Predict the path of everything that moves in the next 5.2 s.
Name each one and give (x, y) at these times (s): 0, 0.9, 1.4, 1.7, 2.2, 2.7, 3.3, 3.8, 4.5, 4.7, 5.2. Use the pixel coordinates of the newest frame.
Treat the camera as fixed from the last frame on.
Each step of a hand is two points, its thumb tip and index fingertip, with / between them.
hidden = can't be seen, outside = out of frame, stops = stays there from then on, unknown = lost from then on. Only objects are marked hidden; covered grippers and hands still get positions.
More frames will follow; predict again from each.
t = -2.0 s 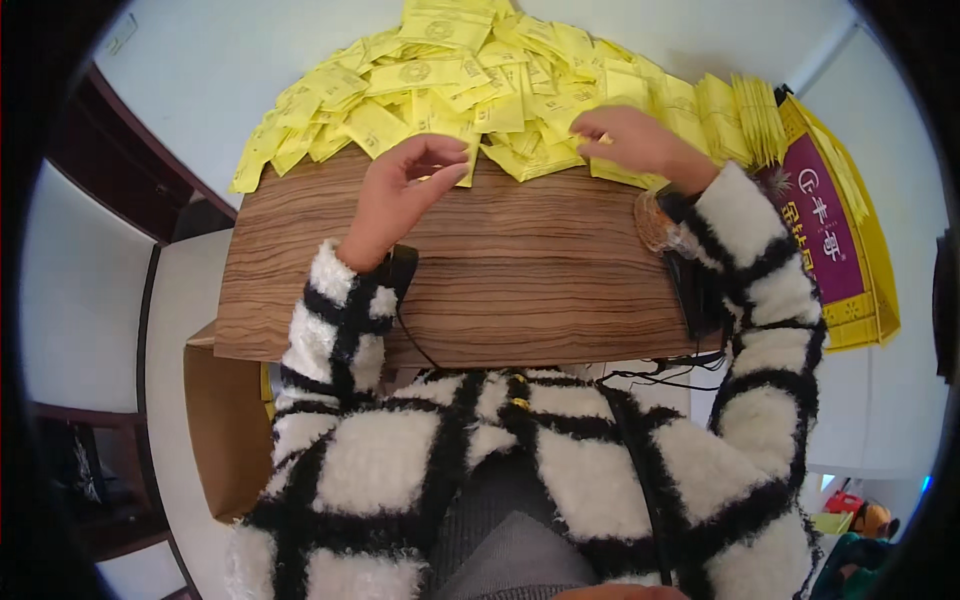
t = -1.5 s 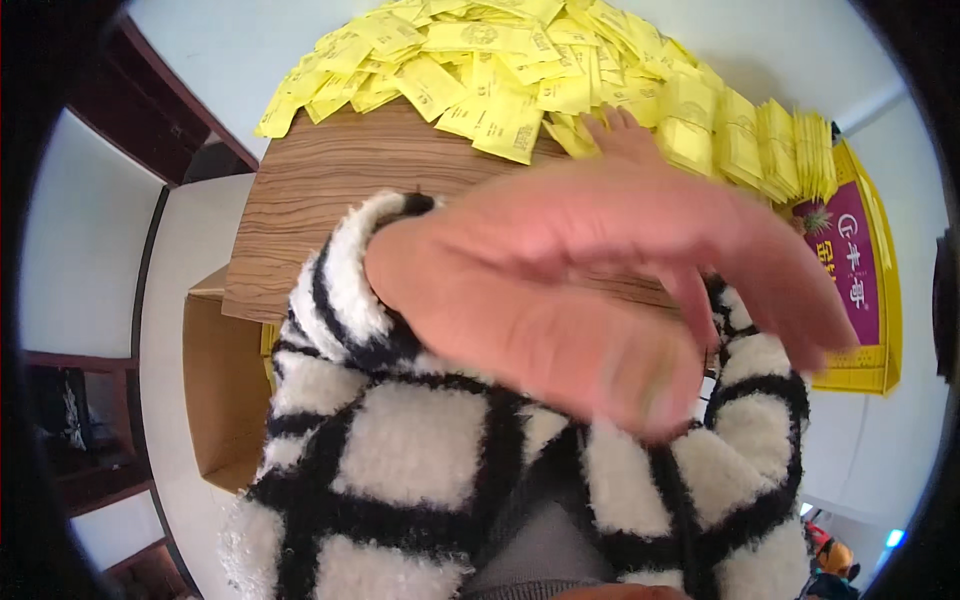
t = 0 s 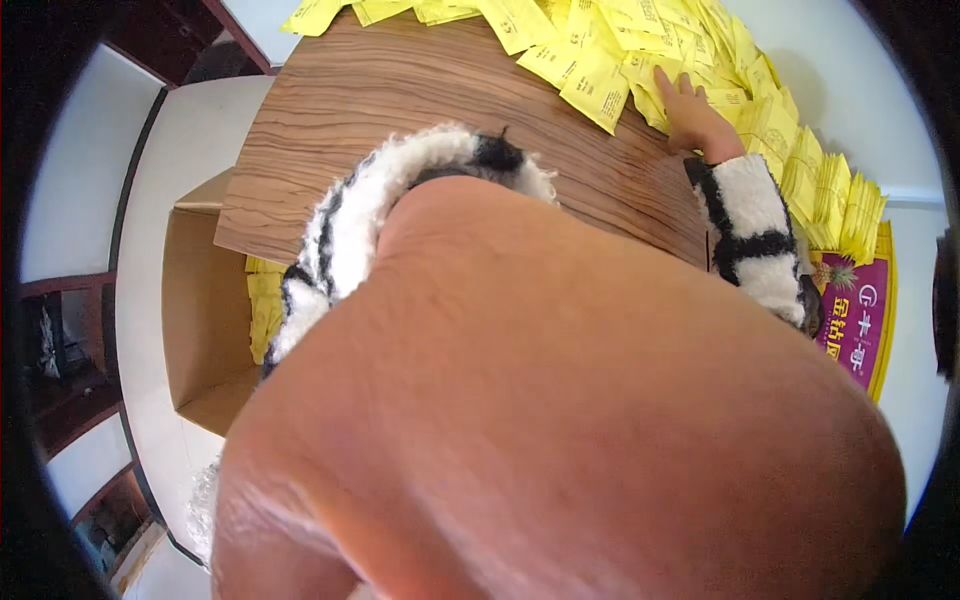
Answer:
left hand: (641, 273)/(737, 212) (569, 208)/(669, 166) (579, 210)/(659, 170) (490, 211)/(594, 162) (376, 236)/(490, 164) (338, 204)/(441, 153) (391, 154)/(468, 138) (854, 207)/(903, 196) (610, 21)/(616, 22) (590, 49)/(584, 43) (582, 119)/(580, 84)
right hand: (681, 135)/(657, 67) (683, 135)/(659, 66) (679, 139)/(657, 66) (679, 134)/(656, 64) (680, 131)/(656, 65) (677, 147)/(654, 73) (675, 151)/(645, 88) (664, 160)/(642, 100) (663, 142)/(643, 89) (647, 96)/(653, 53) (599, 92)/(622, 49)

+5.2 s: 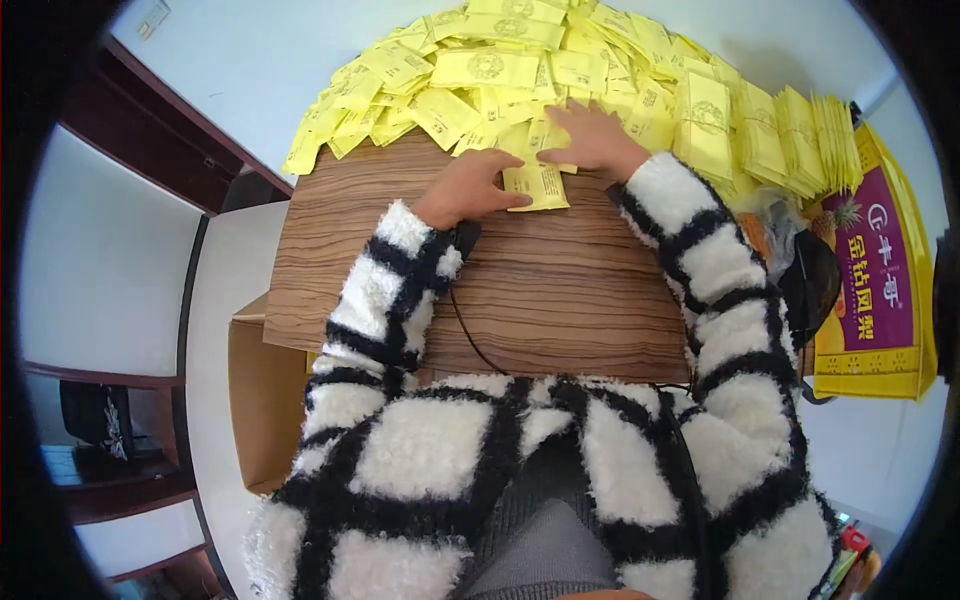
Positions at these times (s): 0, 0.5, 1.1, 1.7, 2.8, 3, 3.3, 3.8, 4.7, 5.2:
yellow paper envelope: (534, 177) (543, 221) (543, 221) (543, 221) (543, 198) (566, 194) (578, 196) (563, 199) (583, 148) (556, 178)
yellow paper envelope: (552, 136) (551, 180) (559, 176) (552, 149) (502, 145) (498, 160) (512, 182) (495, 178) (565, 230) (565, 230)
left hand: (528, 199)/(518, 164) (525, 205)/(513, 188) (544, 225)/(533, 183) (510, 140)/(505, 137) (431, 115)/(435, 114) (451, 126)/(454, 126) (464, 143)/(466, 141) (447, 134)/(448, 132) (486, 180)/(494, 160) (511, 175)/(511, 157)
right hand: (545, 160)/(551, 106) (578, 175)/(567, 129) (583, 132)/(580, 128) (592, 162)/(593, 140) (558, 257)/(545, 234) (595, 234)/(592, 213) (594, 207)/(592, 168) (581, 209)/(583, 157) (625, 158)/(621, 152) (599, 180)/(592, 173)

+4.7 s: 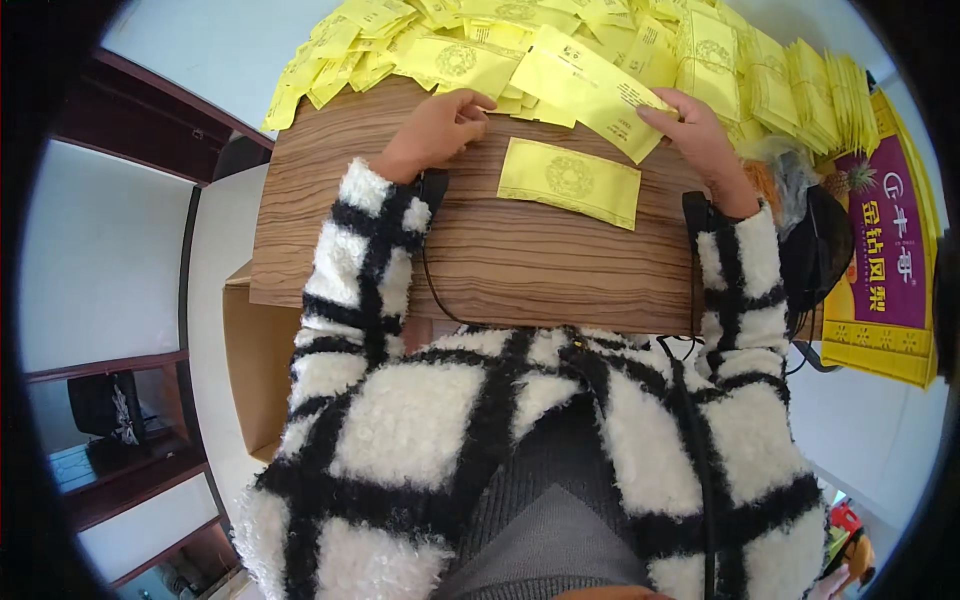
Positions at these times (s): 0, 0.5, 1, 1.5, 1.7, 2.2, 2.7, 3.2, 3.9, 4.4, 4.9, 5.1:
yellow paper envelope: (593, 93) (562, 124) (563, 121) (582, 129) (585, 97) (558, 113) (574, 167) (566, 175) (570, 179) (570, 179) (570, 179) hidden
yellow paper envelope: (458, 63) (458, 63) (458, 63) (458, 63) (458, 63) (458, 63) (458, 63) (458, 63) (421, 67) (434, 70) (548, 128) (568, 162)
left hand: (483, 127)/(492, 106) (509, 121)/(510, 102) (503, 116)/(502, 94) (551, 134)/(567, 87) (542, 130)/(548, 96) (501, 85)/(492, 72) (515, 148)/(518, 124) (504, 151)/(507, 134) (492, 128)/(488, 127) (496, 128)/(487, 126) (478, 83)/(478, 82) (511, 124)/(510, 108)
right hand: (640, 108)/(635, 101) (610, 129)/(603, 122) (612, 121)/(602, 110) (610, 113)/(592, 100) (612, 103)/(590, 93) (609, 118)/(603, 126) (613, 149)/(639, 165) (616, 159)/(642, 165) (502, 71)/(503, 37) (481, 68)/(491, 39) (602, 104)/(602, 101) (615, 145)/(614, 146)

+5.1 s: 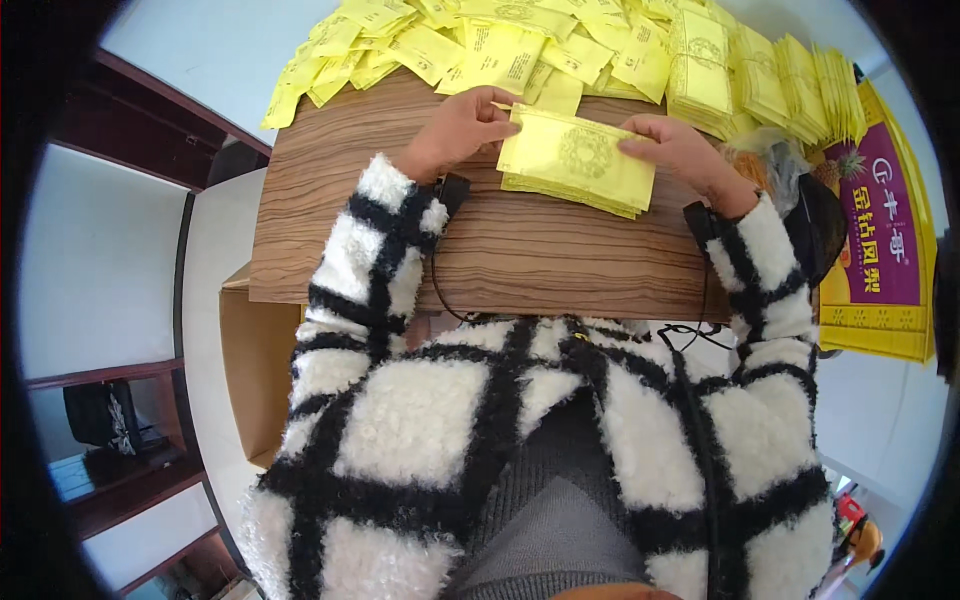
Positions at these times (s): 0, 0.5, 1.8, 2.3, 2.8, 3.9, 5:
yellow paper envelope: (579, 153) (575, 168) (566, 171) stops
yellow paper envelope: (518, 15) (518, 15) (518, 15) (518, 15) (496, 20) (521, 60) (555, 119)
left hand: (518, 122)/(516, 107) (519, 144)/(521, 124) (529, 196)/(542, 142) (552, 160)/(540, 124) (539, 130)/(524, 113) (506, 74)/(506, 58) (514, 111)/(512, 91)
right hand: (619, 143)/(617, 146) (619, 162)/(621, 155) (598, 209)/(579, 135) (566, 65)/(561, 30) (536, 31)/(543, 28) (625, 61)/(592, 36) (615, 114)/(625, 127)

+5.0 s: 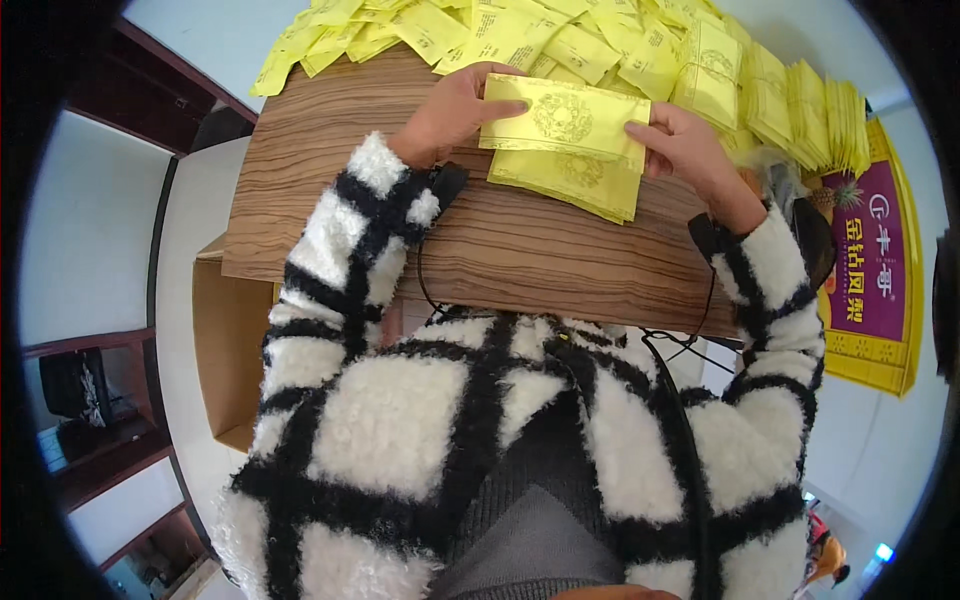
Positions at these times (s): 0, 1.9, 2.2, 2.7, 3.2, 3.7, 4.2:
yellow paper envelope: (564, 118) (566, 164) (566, 164) (566, 164) hidden hidden hidden
yellow paper envelope: (507, 36) (492, 62) (491, 54) (570, 114) (565, 157) (563, 160) (551, 154)
left hand: (521, 104)/(520, 82) (472, 93)/(461, 79) (475, 88)/(461, 72) (505, 74)/(499, 70) (516, 115)/(502, 120) (515, 127)/(496, 133) (534, 139)/(522, 86)
right hand: (627, 121)/(635, 135) (539, 52)/(496, 33) (553, 51)/(526, 36) (571, 73)/(561, 61) (598, 144)/(597, 131) (584, 162)/(589, 111) (553, 199)/(563, 111)

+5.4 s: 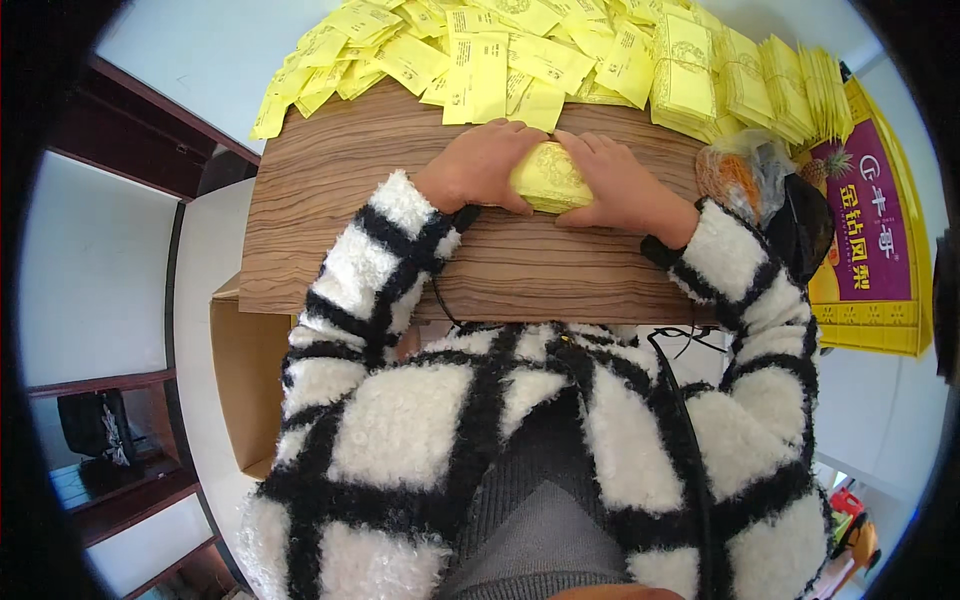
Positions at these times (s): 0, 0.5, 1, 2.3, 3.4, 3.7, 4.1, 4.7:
yellow paper envelope: (549, 61) (549, 61) (549, 61) (558, 62) (554, 165) (545, 164) (541, 168) (546, 173)
left hand: (523, 203)/(545, 137) (524, 205)/(546, 139) (525, 206)/(540, 144) (536, 215)/(546, 130) (518, 200)/(535, 113) (517, 202)/(536, 122) (519, 202)/(536, 128) (463, 114)/(431, 80)
right hand: (566, 216)/(560, 133) (568, 216)/(562, 135) (579, 219)/(579, 135) (564, 59)/(574, 47) (571, 203)/(566, 129) (560, 207)/(561, 124) (558, 211)/(558, 132) (561, 214)/(564, 133)

